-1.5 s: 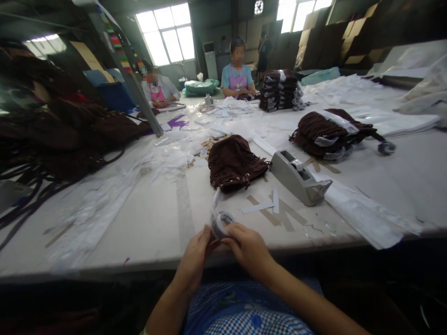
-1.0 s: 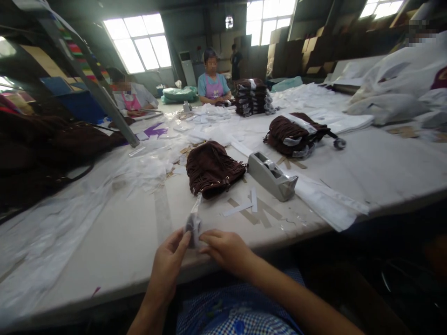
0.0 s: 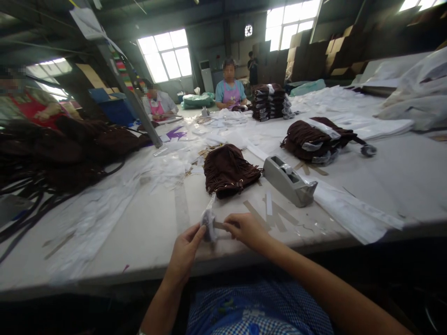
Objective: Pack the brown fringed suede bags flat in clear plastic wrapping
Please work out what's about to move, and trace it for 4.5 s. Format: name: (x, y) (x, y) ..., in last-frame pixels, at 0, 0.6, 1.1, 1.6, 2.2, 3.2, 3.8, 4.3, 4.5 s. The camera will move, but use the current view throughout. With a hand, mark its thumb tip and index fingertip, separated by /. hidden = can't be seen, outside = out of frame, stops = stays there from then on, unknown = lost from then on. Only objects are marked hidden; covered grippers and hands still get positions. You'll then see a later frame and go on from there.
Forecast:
white cardboard strip: (220, 225) (216, 228) (205, 221) (202, 224) (205, 225) (200, 229) (193, 239) (203, 222) (198, 237)
left hand: (206, 227)/(207, 220) (207, 228)/(208, 221) (208, 229)/(209, 222) (204, 228)/(196, 222) (204, 230)/(200, 223) (199, 235)/(200, 230) (197, 233)/(198, 230) (201, 243)/(203, 221) (202, 236)/(204, 223)
right hand: (224, 225)/(225, 231) (217, 230)/(217, 237) (208, 227)/(212, 236) (208, 229)/(207, 235) (218, 217)/(214, 223) (202, 231)/(205, 231) (201, 232)/(210, 235) (203, 228)/(207, 230) (206, 227)/(207, 230)

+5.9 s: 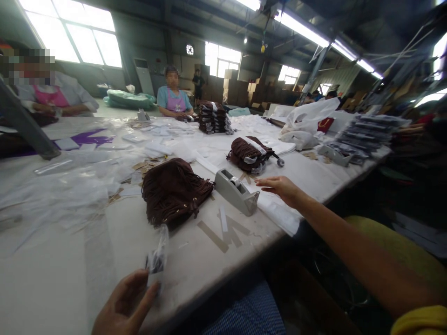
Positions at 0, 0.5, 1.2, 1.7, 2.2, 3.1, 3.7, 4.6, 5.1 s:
brown fringed suede bag: (174, 192) (174, 192) (174, 192) (174, 192) (174, 192) (174, 192) (174, 192) (166, 185) (148, 178)
coiled strap in clear plastic: (156, 267) (152, 266) (161, 260) (163, 260) (162, 262) (158, 265) (155, 267) (50, 263) (50, 263)
white cardboard strip: (155, 278) (151, 275) (153, 277) (154, 278) (153, 278) (149, 275) (146, 278) hidden hidden
piece of clear tape: hidden (254, 198) (155, 275) (157, 275) (156, 277) hidden hidden hidden hidden
left hand: (154, 283)/(144, 275) (152, 279)/(141, 272) (156, 282)/(148, 273) (156, 285)/(149, 273) (153, 286)/(146, 274) (148, 285)/(143, 272) (149, 283)/(145, 272) (188, 213)/(182, 201) (127, 166)/(132, 169)
right hand: (258, 182)/(257, 184) (255, 199)/(258, 203) (156, 277)/(160, 287) (157, 278)/(166, 285) (161, 276)/(162, 283) (157, 272)/(153, 271) (153, 287)/(137, 279) (195, 188)/(193, 180) (182, 184)/(181, 176)

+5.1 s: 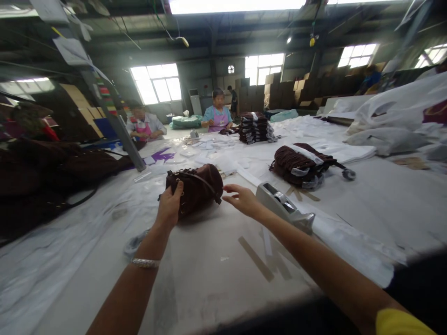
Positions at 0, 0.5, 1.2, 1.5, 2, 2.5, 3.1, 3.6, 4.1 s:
brown fringed suede bag: (196, 190) (202, 202) (206, 246) (209, 257) (208, 255) (209, 236) (198, 222) (183, 222) (169, 222)
left hand: (183, 181)/(185, 182) (188, 210)/(192, 203) (198, 318)/(194, 297) (212, 324)/(222, 323) outside/(223, 332) (203, 307)/(212, 322) (174, 311)/(182, 306) (144, 318)/(145, 291) (125, 315)/(134, 300)
right hand: (223, 197)/(222, 189) (232, 205)/(231, 204) outside/(284, 316) outside outside (233, 304)/(217, 291) (186, 279)/(175, 265) (144, 327)/(141, 312) unknown

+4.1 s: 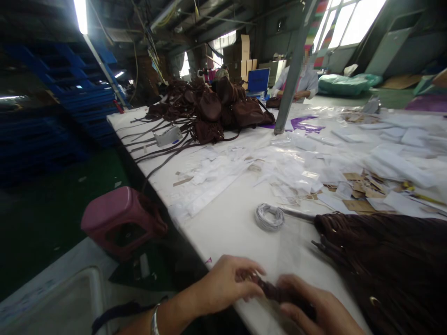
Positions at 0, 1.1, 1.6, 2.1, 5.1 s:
brown fringed suede bag: (391, 270) hidden hidden (429, 278) hidden
left hand: (267, 295)/(267, 278) (216, 197)/(217, 199) unknown

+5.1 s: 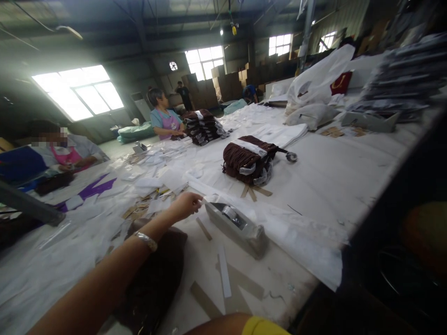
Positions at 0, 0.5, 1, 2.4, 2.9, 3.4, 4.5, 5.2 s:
brown fringed suede bag: hidden hidden (140, 273) (105, 300) (112, 302) (109, 308) (117, 298) (122, 294)
left hand: (201, 204)/(205, 196) (206, 195)/(213, 181) outside outside outside outside outside outside

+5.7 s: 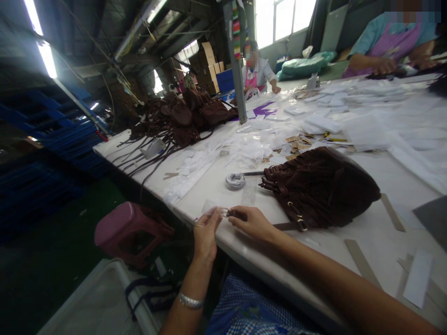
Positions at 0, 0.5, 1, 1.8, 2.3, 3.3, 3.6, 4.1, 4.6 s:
clear plastic sleeve: (212, 210) (215, 212) (219, 213) (217, 212) (213, 213) (211, 216) (211, 216) (215, 219) (216, 214)
left hand: (219, 211)/(217, 208) (224, 212)/(223, 209) (219, 210)/(225, 211) (223, 211)/(227, 212) (219, 210)/(222, 211) (219, 210)/(221, 210) (220, 212)/(221, 213) (221, 212)/(225, 216) (227, 212)/(226, 212)
right hand: (230, 219)/(226, 215) (231, 222)/(226, 205) (234, 218)/(228, 204) (233, 218)/(229, 206) (233, 219)/(227, 203) (232, 221)/(226, 205) (233, 222)/(226, 205) (233, 225)/(226, 208) (243, 225)/(234, 206)

